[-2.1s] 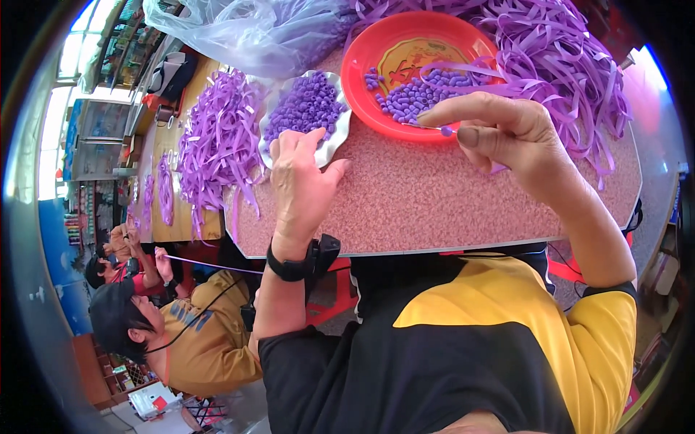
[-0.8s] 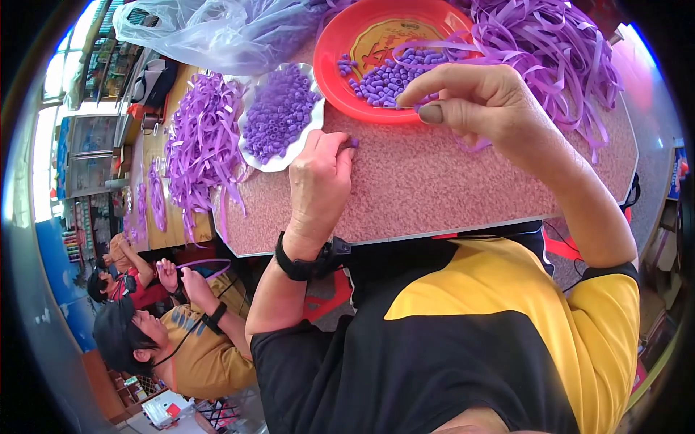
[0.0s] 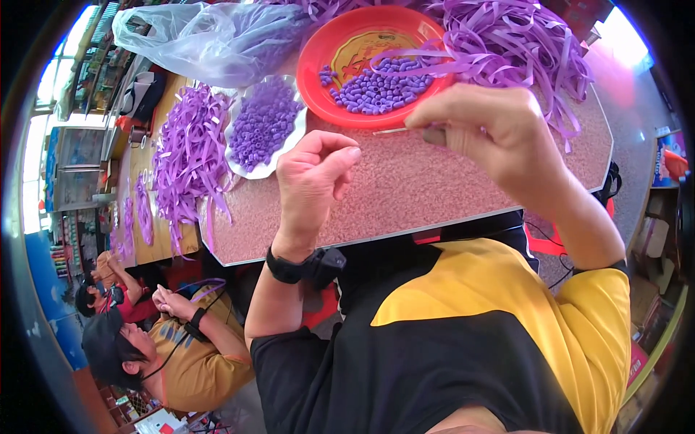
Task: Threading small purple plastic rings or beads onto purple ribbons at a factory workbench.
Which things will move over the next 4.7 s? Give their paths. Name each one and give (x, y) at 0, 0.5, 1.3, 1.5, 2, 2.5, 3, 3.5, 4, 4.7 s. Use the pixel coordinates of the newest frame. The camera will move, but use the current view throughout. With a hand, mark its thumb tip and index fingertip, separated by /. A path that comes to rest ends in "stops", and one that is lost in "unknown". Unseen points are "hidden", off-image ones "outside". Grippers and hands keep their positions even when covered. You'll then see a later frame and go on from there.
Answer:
thin metal needle: (397, 130) (406, 135) (415, 131) (477, 91) (535, 77) (485, 68) (442, 64) (439, 159) (446, 137) (394, 164)
purple oval bead: hidden hidden (433, 131) (503, 103) (549, 87) hidden hidden hidden hidden hidden
small purple ring bead: (358, 141) (376, 133) (415, 130) (495, 101) (546, 84) (496, 80) hidden hidden hidden hidden
purple ribbon: hidden hidden hidden hidden (483, 138) (473, 112) (411, 137) (396, 171) (423, 203) (432, 223)
left hand: (351, 153)/(350, 149) (356, 135)/(373, 123) (389, 139)/(402, 128) (420, 155)/(418, 143) (439, 142)/(444, 135) (442, 133)/(443, 132) (309, 154)/(328, 148) (289, 160)/(297, 152) (328, 166)/(338, 155) (374, 188)/(365, 160)
right hand: (441, 126)/(419, 118) (444, 137)/(427, 127) (444, 135)/(429, 113) (495, 113)/(483, 83) (552, 95)/(530, 76) (505, 87)/(485, 73) (470, 69)/(446, 66) (466, 169)/(449, 159) (486, 153)/(464, 137) (422, 168)/(407, 159)

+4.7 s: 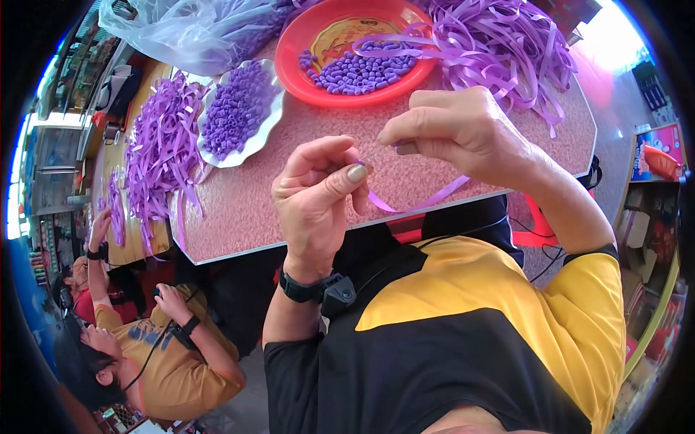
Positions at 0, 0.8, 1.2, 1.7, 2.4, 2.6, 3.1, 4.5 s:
thin metal needle: (378, 142) (375, 157) (388, 165) (395, 161) (415, 150) (417, 145) (530, 42) hidden
purple ribbon: (418, 206) (416, 210) (420, 211) (414, 216) (423, 215) (424, 220) (394, 106) (117, 106)
left hand: (356, 169)/(346, 140) (355, 176)/(340, 139) (366, 175)/(358, 143) (374, 168)/(372, 164) (408, 161)/(400, 156) (414, 161)/(404, 155) (339, 150)/(337, 158) (87, 118)/(87, 117)
right hand: (407, 147)/(392, 136) (403, 155)/(393, 144) (418, 158)/(410, 150) (428, 152)/(421, 135) (456, 153)/(441, 137) (460, 151)/(445, 135) (551, 59)/(542, 50) (522, 36)/(514, 34)

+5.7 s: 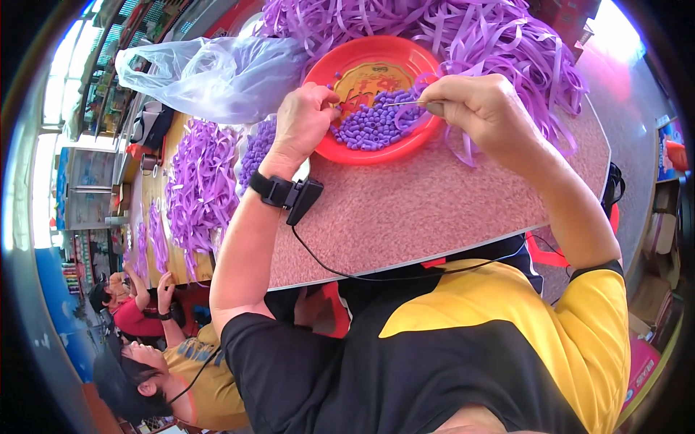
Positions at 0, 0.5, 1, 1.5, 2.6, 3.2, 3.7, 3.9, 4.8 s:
thin metal needle: (408, 103) (397, 102) (380, 143) (375, 164) (377, 181) (379, 185) (382, 183) (380, 183) (378, 170)
purple oval bead: (332, 105) (361, 100) (385, 143) (395, 162) (397, 178) (398, 181) (399, 180) (397, 178) hidden
left hand: (336, 111)/(333, 103) (351, 102)/(359, 98) (376, 147)/(380, 136) (302, 201)/(282, 179) (294, 193)/(287, 186) (288, 184)/(285, 183) (283, 185)/(283, 183) (286, 184)/(288, 176) (337, 173)/(349, 161)
right hand: (438, 106)/(428, 98) (435, 108)/(413, 95) (426, 139)/(404, 131) (408, 166)/(377, 159) (407, 183)/(389, 174) (411, 182)/(392, 175) (413, 177)/(393, 174) (412, 177)/(391, 172) (424, 171)/(398, 160)

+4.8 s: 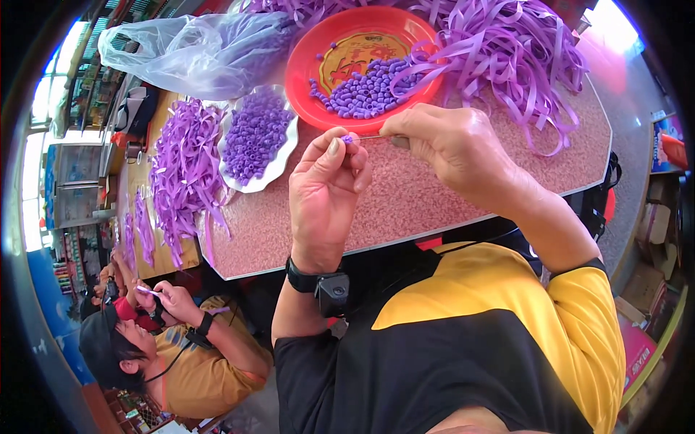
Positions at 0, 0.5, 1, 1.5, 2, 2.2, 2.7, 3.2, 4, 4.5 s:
thin metal needle: (372, 137) (370, 137) (369, 139) (369, 141) (377, 144) (379, 143) (376, 146) (374, 136) (546, 68) (472, 76)
purple oval bead: hidden hidden hidden hidden (398, 141) (391, 140) (383, 144) (382, 134) hidden hidden
small purple ring bead: (347, 140) (335, 139) (345, 147) (345, 147) (370, 145) (363, 145) (368, 149) (372, 136) hidden hidden
purple ribbon: hidden hidden hidden hidden hidden hidden hidden hidden (524, 108) (450, 144)
left hand: (328, 141)/(341, 128) (320, 143)/(327, 126) (336, 151)/(346, 129) (338, 152)/(342, 135) (360, 148)/(365, 134) (349, 147)/(357, 135) (346, 155)/(352, 145) (347, 140)/(358, 132) (506, 140)/(520, 128) (383, 190)/(391, 180)
right hand: (422, 139)/(395, 126) (414, 138)/(396, 127) (412, 139)/(395, 128) (413, 140)/(393, 129) (407, 145)/(387, 127) (406, 138)/(394, 122) (407, 143)/(403, 133) (401, 138)/(387, 119) (556, 88)/(549, 70) (505, 89)/(484, 78)

